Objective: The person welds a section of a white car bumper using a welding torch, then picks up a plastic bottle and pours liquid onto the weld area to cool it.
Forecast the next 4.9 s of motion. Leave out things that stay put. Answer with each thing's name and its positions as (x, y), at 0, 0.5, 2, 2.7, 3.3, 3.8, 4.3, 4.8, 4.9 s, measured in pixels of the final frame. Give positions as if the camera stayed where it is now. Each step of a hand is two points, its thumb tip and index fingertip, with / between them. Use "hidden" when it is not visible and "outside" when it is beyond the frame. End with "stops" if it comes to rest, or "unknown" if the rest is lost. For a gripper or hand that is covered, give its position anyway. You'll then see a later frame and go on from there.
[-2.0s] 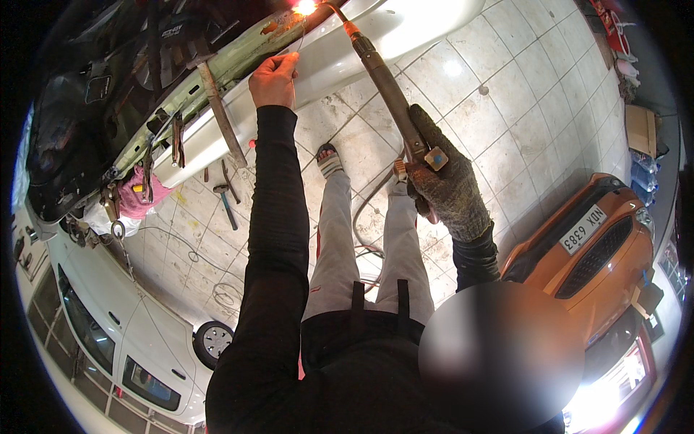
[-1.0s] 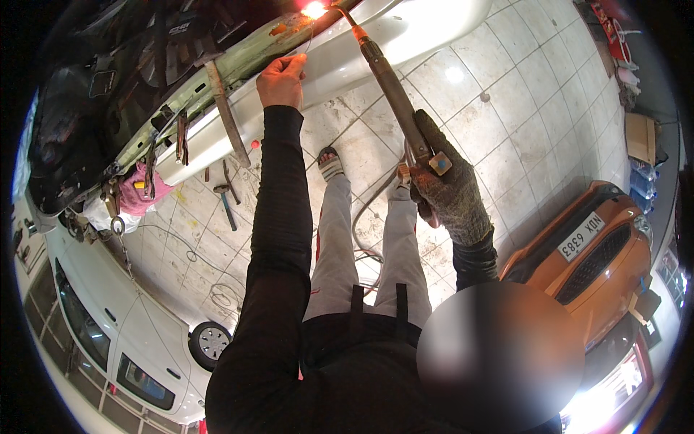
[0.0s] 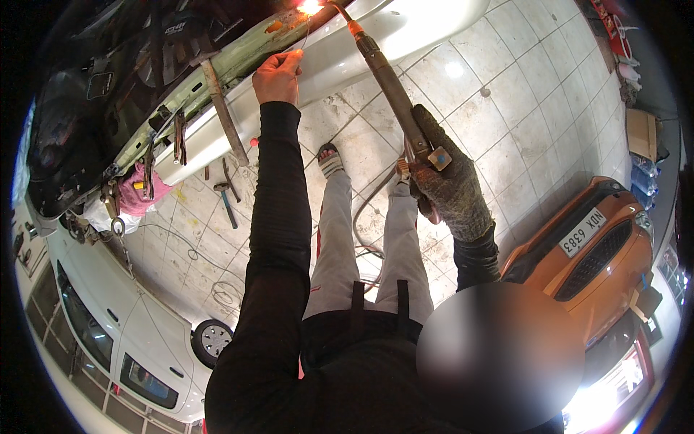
gas welding torch: (393, 89) (392, 89) (482, 215) (468, 204) (459, 164) (445, 111) (385, 112) (372, 105) (369, 103)
thin metal filler rod: (307, 34) (307, 33) hidden hidden hidden (265, 46) (258, 57) stops
left hand: (298, 50)/(297, 57) (298, 50)/(297, 57) (326, 312)/(326, 313) (223, 144)/(231, 130) (268, 64)/(271, 59) (249, 72)/(258, 65) (240, 76)/(243, 74) (247, 70)/(249, 71) (246, 71)/(247, 71)
right hand: (413, 169)/(419, 117) (412, 172)/(419, 117) (491, 302)/(497, 235) (446, 320)/(476, 243) (455, 295)/(473, 214) (445, 245)/(463, 176) (383, 206)/(412, 159) (378, 189)/(395, 142) (374, 188)/(392, 140)

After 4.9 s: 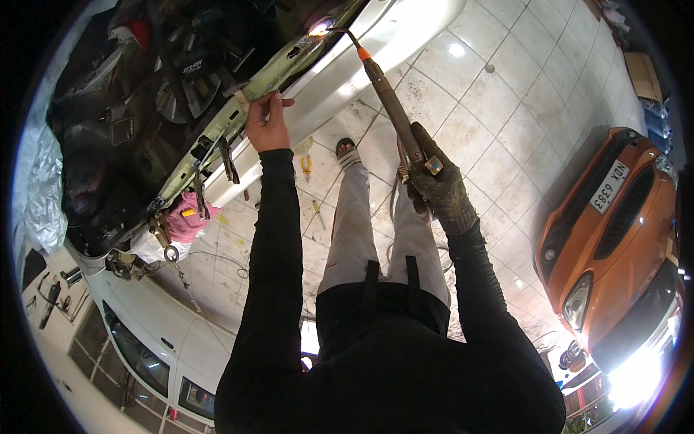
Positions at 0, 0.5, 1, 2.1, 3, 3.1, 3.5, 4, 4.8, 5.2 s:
thin metal filler rod: (284, 79) (290, 75) (298, 70) stops
right hand: (410, 173)/(417, 131) (412, 169)/(412, 146) (411, 166)/(412, 160) (413, 168)/(415, 131) (414, 165)/(410, 154) (414, 166)/(411, 150) (413, 167)/(414, 132) (414, 168)/(413, 140) (410, 172)/(415, 127) (413, 167)/(415, 128)

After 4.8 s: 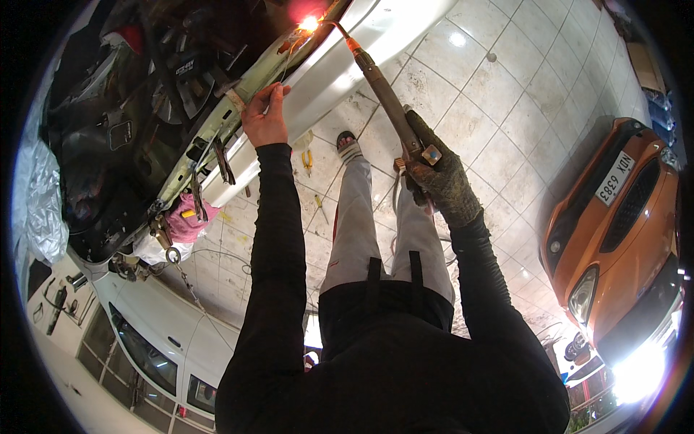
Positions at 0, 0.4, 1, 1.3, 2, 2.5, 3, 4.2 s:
right hand: (409, 168)/(413, 120) (411, 164)/(413, 122) (412, 163)/(414, 121) (419, 166)/(420, 125) (418, 163)/(413, 144) (418, 163)/(416, 164) (418, 162)/(412, 143) (415, 156)/(409, 140)

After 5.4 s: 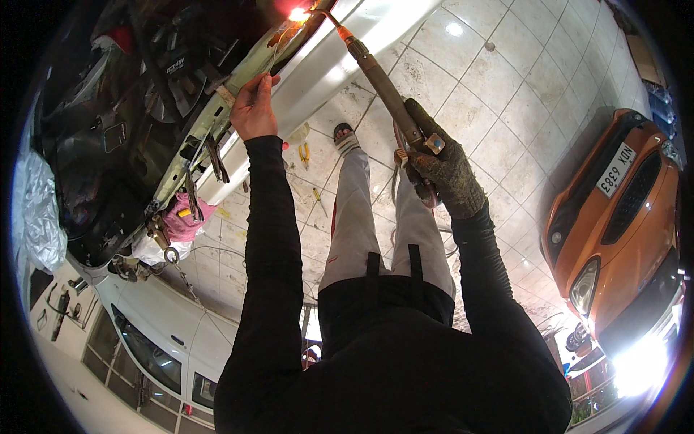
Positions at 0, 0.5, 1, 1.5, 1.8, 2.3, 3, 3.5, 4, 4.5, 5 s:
gas welding torch: (381, 85) (382, 84) (407, 79) (384, 84) (381, 83) (382, 84) (381, 83) (381, 83) (381, 82) (392, 79) (384, 84)
right hand: (412, 151)/(409, 154) (414, 153)/(411, 158) (426, 154)/(438, 111) (413, 156)/(413, 117) (410, 155)/(410, 114) (411, 157)/(411, 112) (412, 154)/(410, 113) (412, 157)/(412, 109) (413, 157)/(412, 111) (422, 161)/(423, 114) (414, 159)/(415, 113)

